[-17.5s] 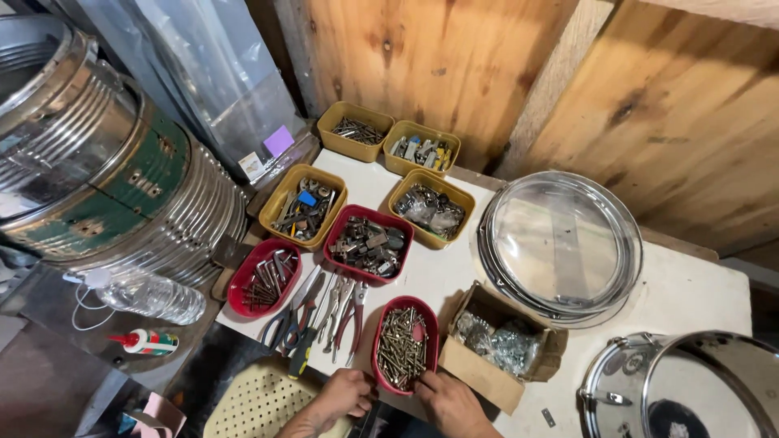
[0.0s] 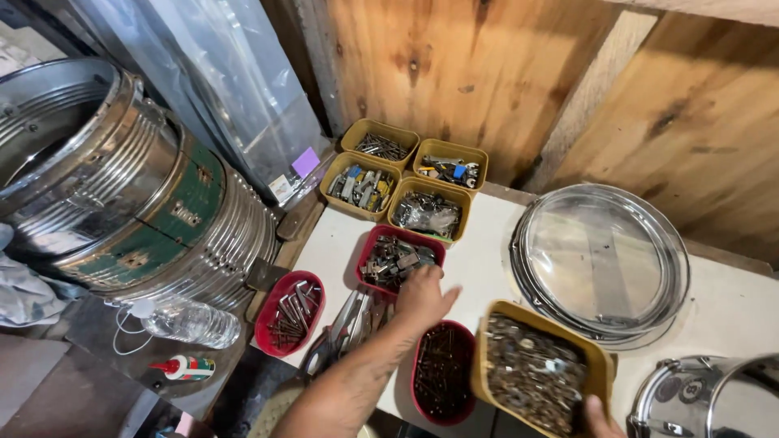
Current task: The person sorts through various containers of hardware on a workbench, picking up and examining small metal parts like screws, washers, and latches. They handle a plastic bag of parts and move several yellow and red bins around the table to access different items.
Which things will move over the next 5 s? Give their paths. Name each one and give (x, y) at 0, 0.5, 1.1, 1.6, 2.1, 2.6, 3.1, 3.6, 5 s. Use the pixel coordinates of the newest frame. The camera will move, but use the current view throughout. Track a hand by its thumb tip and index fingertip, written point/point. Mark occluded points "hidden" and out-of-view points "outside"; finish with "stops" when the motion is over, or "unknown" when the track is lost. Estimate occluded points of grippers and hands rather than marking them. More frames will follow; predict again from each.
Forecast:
red square bin of metal latches: (398, 262) (359, 247) (333, 236) stops
yellow bin of rusty nuts and washers: (538, 371) (536, 364) (534, 357) (522, 367) (523, 405) outside (446, 431) (433, 408) (422, 399)
cardboard box of bagged parts: hidden (618, 379) (618, 379) (618, 379) (618, 379) (618, 379) (618, 379) (618, 379) (522, 348)
left hand: (457, 289)/(443, 281) (392, 273)/(391, 263) (434, 282)/(428, 286) (466, 351)/(455, 321) (461, 393)/(441, 348) (480, 433)/(466, 382) (390, 428)/(400, 425) (384, 412)/(393, 416) (368, 412)/(379, 403)

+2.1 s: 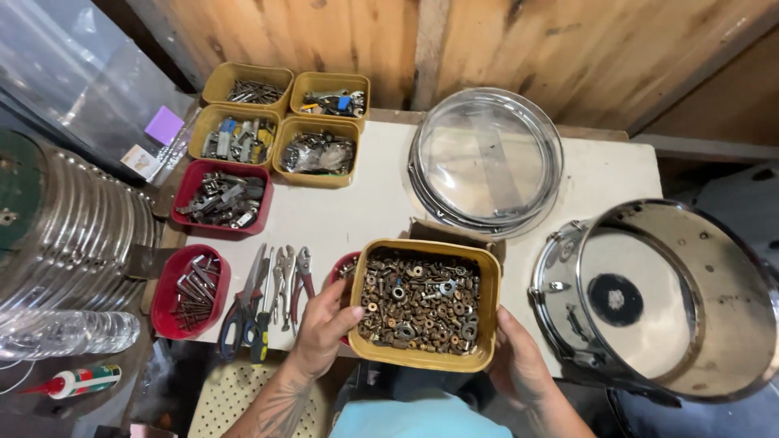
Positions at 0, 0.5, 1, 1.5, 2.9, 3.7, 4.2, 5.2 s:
yellow bin of rusty nuts and washers: (424, 304) (444, 331) (364, 350) (354, 334) (345, 330) (335, 347) (334, 349) (343, 292)
cardboard box of bagged parts: (453, 235) (453, 235) (453, 235) (453, 235) (423, 255) (370, 229) (290, 210) (290, 210)
left hand: (360, 310)/(346, 277) (379, 339)/(371, 300) (310, 365)/(322, 359) (304, 352)/(316, 353) (294, 358)/(305, 347) (281, 386)/(291, 361) (280, 386)/(290, 360) (295, 293)/(283, 274)
right hand: (498, 312)/(468, 304) (527, 337)/(487, 329) (418, 384)/(408, 351) (407, 354)/(395, 323) (478, 264)/(474, 270) (416, 239)/(417, 236) (337, 214)/(347, 191) (463, 286)/(462, 268)

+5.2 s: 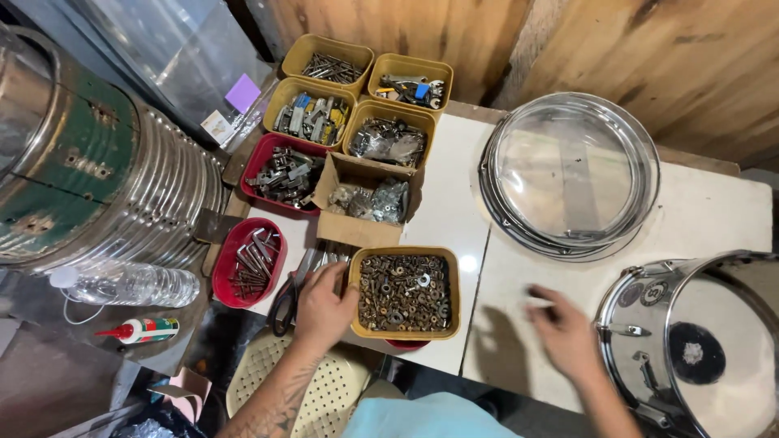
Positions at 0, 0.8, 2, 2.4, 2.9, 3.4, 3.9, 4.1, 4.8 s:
left hand: (358, 287)/(346, 264) (409, 329)/(400, 310) (428, 316)/(441, 284) (392, 320)/(396, 300) (400, 329)/(407, 296) (404, 314)/(420, 284) (400, 302)/(404, 288) (420, 325)/(422, 289) (397, 316)/(419, 286)
right hand: (531, 310)/(532, 290) (713, 371)/(717, 368) (717, 377)/(713, 376) (713, 376)/(711, 376) (712, 377)/(708, 378) (711, 376)/(708, 379) (710, 374)/(706, 378) (709, 373)/(703, 376) (705, 374)/(701, 374)

